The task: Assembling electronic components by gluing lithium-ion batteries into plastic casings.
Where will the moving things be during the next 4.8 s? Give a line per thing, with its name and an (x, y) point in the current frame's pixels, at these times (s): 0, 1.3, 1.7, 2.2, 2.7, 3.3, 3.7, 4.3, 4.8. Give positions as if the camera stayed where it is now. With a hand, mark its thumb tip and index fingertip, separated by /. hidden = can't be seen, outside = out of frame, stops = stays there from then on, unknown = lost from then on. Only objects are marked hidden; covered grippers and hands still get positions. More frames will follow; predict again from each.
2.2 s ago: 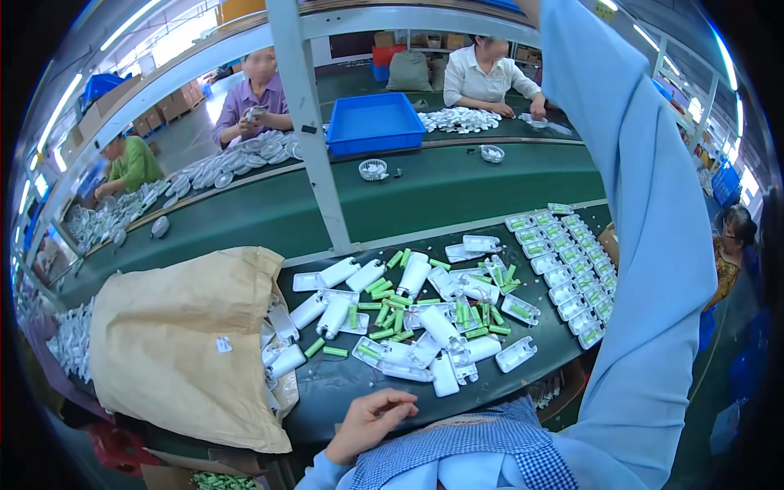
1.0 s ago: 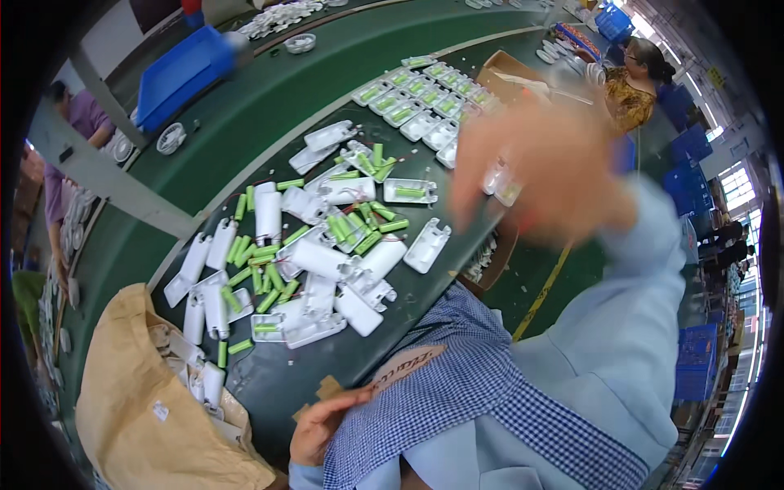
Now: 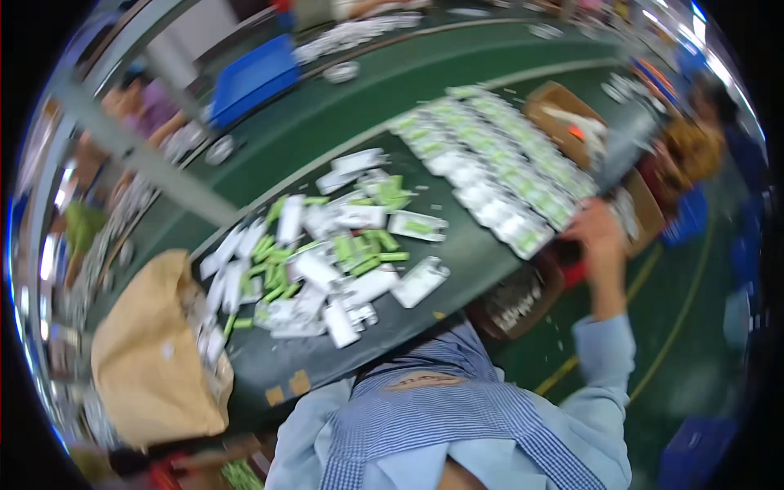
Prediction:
white hot glue gun: (584, 130) (620, 112) (652, 187) (607, 249) (625, 240) (633, 213) (628, 215) (575, 227) (552, 242)
green battery with wires: (418, 227) (418, 227) (418, 227) (418, 227) (418, 227) (418, 227) (418, 227) (418, 227) (441, 226)
left hand: (349, 354)/(342, 341) (398, 354)/(393, 337) (437, 328)/(433, 310) (449, 351)/(448, 334) (449, 353)/(452, 341) (412, 283)/(408, 283) (423, 250)/(417, 242) (427, 239)/(420, 236) (440, 212)/(435, 215)
right hand: (585, 221)/(577, 213) (614, 140)/(623, 143) (643, 220)/(632, 213) (596, 281)/(580, 240) (613, 254)/(610, 204) (613, 226)/(618, 195) (605, 234)/(601, 211) (564, 273)/(561, 253) (553, 302)/(549, 275)

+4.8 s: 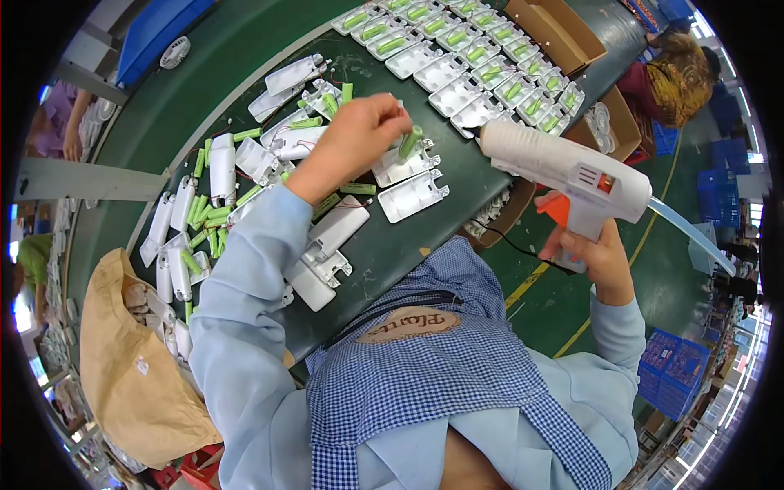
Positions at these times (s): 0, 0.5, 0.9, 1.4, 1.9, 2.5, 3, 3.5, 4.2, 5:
white hot glue gun: (576, 175) (499, 184) (489, 182) (498, 172) (522, 223) (498, 180) (486, 180) (493, 179) (515, 195) (507, 178)
green battery with wires: (410, 142) hidden hidden hidden hidden hidden hidden (392, 160) (394, 163) (396, 165)
left hand: (406, 123)/(399, 127) (377, 134)/(377, 132) (369, 135)/(370, 137) (402, 118)/(405, 109) (574, 184)/(559, 168) (381, 138)/(384, 131) (376, 146)/(379, 143) (397, 133)/(396, 133) (417, 154)/(417, 150) (380, 185)/(379, 173)
right hand: (562, 237)/(551, 201) (503, 238)/(496, 216) (493, 233)/(494, 220) (503, 230)/(487, 209) (499, 241)/(496, 224) (503, 239)/(495, 217) (492, 235)/(488, 215) (498, 234)/(493, 217) (512, 252)/(506, 236) (500, 236)/(497, 223)

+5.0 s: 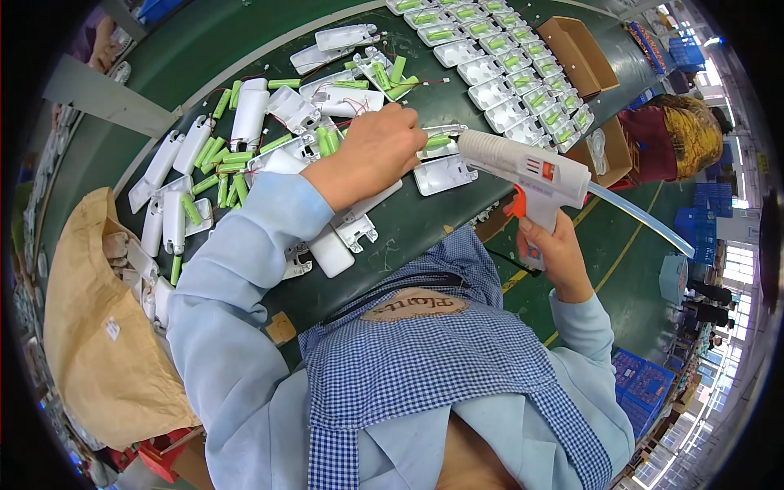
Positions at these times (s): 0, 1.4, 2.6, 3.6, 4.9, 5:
white plastic casing: (437, 141) (443, 139) (458, 114) stops
green battery with wires: (436, 142) (441, 141) (449, 117) stops
green battery with wires: hidden hidden hidden (429, 177) (403, 164) (409, 164)
left hand: (411, 159)/(413, 148) (414, 180)/(420, 170) (434, 145)/(437, 139) (409, 179)/(411, 173) (394, 146)/(397, 137) (391, 145)/(395, 135)
right hand: (521, 223)/(516, 212) (520, 226)/(512, 215) (527, 203)/(510, 181) (533, 229)/(525, 215) (533, 224)/(521, 205) (533, 225)/(520, 205)

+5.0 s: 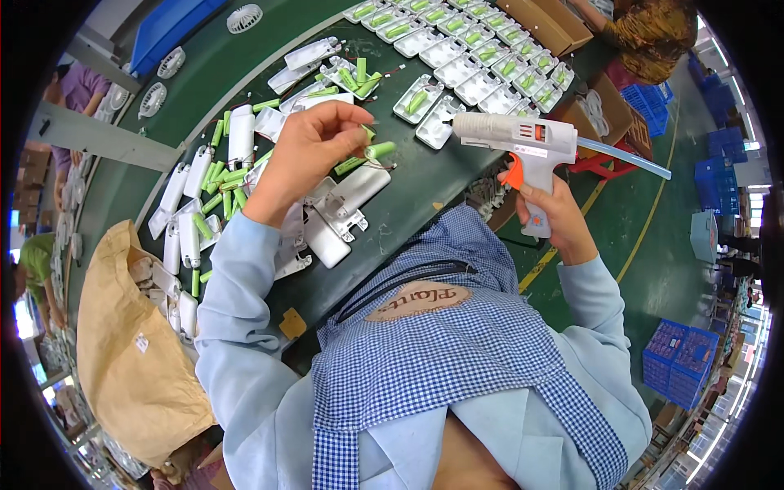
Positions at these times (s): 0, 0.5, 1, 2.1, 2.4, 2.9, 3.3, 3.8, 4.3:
white hot glue gun: (524, 140) (524, 142) (527, 140) (535, 151) (532, 146) (519, 133) (528, 142) (527, 145) (548, 146)
green battery with wires: (380, 149) (410, 173) hidden hidden hidden (435, 128) (435, 128) (437, 129) (437, 120)
left hand: (362, 137)/(366, 128) (403, 168)/(420, 151) (426, 170)/(429, 162) (444, 113)/(436, 112) (440, 108)/(430, 105) (396, 115)/(393, 113) (392, 127)/(393, 126) (412, 136)/(417, 134) (413, 128)/(411, 130)
right hand: (523, 187)/(509, 171) (524, 189)/(509, 171) (524, 189)/(511, 171) (531, 199)/(518, 179) (529, 191)/(517, 181) (517, 176)/(508, 173) (522, 187)/(516, 181) (523, 188)/(509, 176) (544, 189)/(525, 167)

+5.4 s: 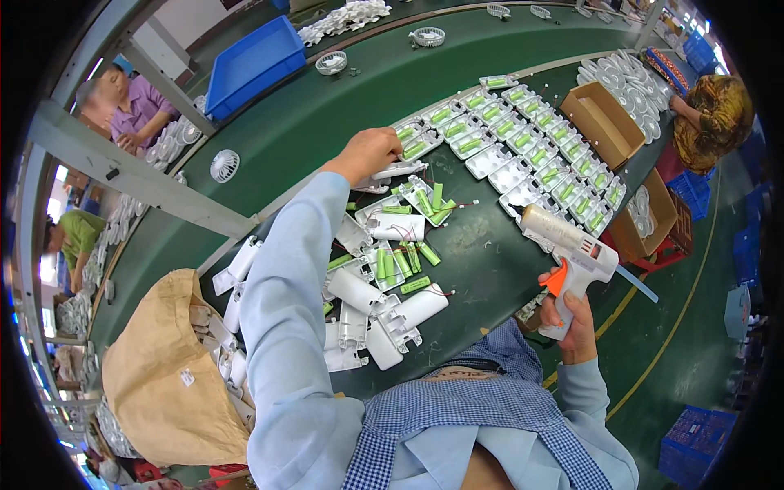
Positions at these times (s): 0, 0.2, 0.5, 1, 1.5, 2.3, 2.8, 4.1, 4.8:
white hot glue gun: (576, 250) (576, 242) (567, 233) (574, 238) (581, 243) (578, 254) (550, 263) (549, 261) (545, 258)
white plastic casing: (399, 169) (399, 169) (400, 174) (429, 199) (492, 236) (488, 242) stops
white plastic casing: (372, 185) (372, 185) (372, 185) (372, 185) (372, 185) (372, 185) (355, 179) (487, 269) (487, 269)
green battery with wires: hidden hidden hidden hidden hidden hidden (429, 250) hidden (456, 233)
left hand: (393, 156)/(398, 155) (391, 151)/(392, 146) (394, 184)/(381, 176) (403, 208)/(401, 203) (462, 235)/(467, 228) (444, 246)/(447, 230) (342, 171)/(343, 169) (437, 250)/(442, 242) (458, 215)/(459, 214)
right hand: (570, 297)/(556, 269) (570, 294)/(555, 264) (564, 285)/(546, 254) (563, 286)/(547, 255) (569, 290)/(554, 258) (567, 299)/(553, 269) (547, 308)/(536, 286) (543, 308)/(537, 292) (539, 303)/(539, 295)

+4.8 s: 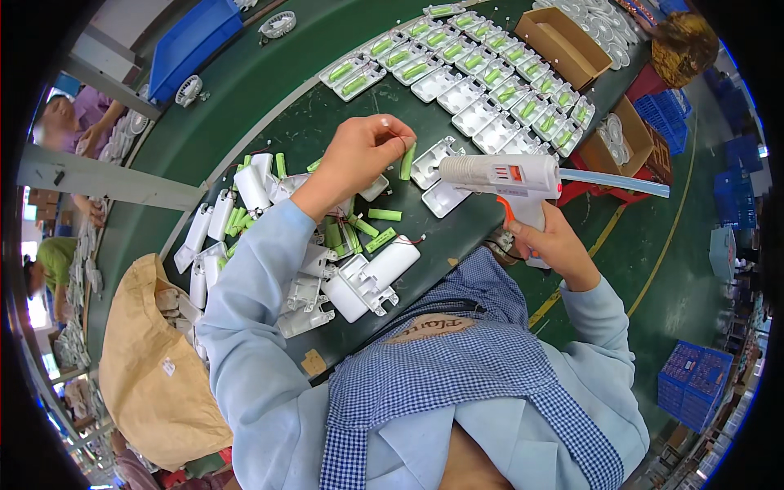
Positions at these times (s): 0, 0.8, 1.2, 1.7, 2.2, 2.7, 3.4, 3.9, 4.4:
white hot glue gun: (510, 178) (518, 186) (519, 179) (520, 178) (524, 184) (529, 210) (530, 210) (532, 214) (534, 216)
green battery with wires: (407, 160) (423, 164) (431, 166) (431, 166) (431, 166) (431, 166) (431, 166) hidden hidden
green battery with wires: (385, 214) (385, 214) (385, 214) (385, 214) (385, 214) (385, 214) (395, 216) (441, 195) (460, 187)
left hand: (406, 141)/(408, 140) (441, 156)/(441, 153) (423, 142)/(427, 135) (372, 174)/(374, 163) (369, 171)/(366, 169) (394, 158)/(388, 154) (399, 204)/(403, 196) (449, 176)/(442, 169) (453, 180)/(452, 174)
right hand: (510, 226)/(509, 219) (516, 236)/(507, 221) (516, 227)/(507, 217) (515, 225)/(511, 215) (519, 232)/(511, 213) (526, 260)/(522, 247) (527, 260)/(520, 247) (528, 262)/(519, 246) (528, 267)/(519, 248)

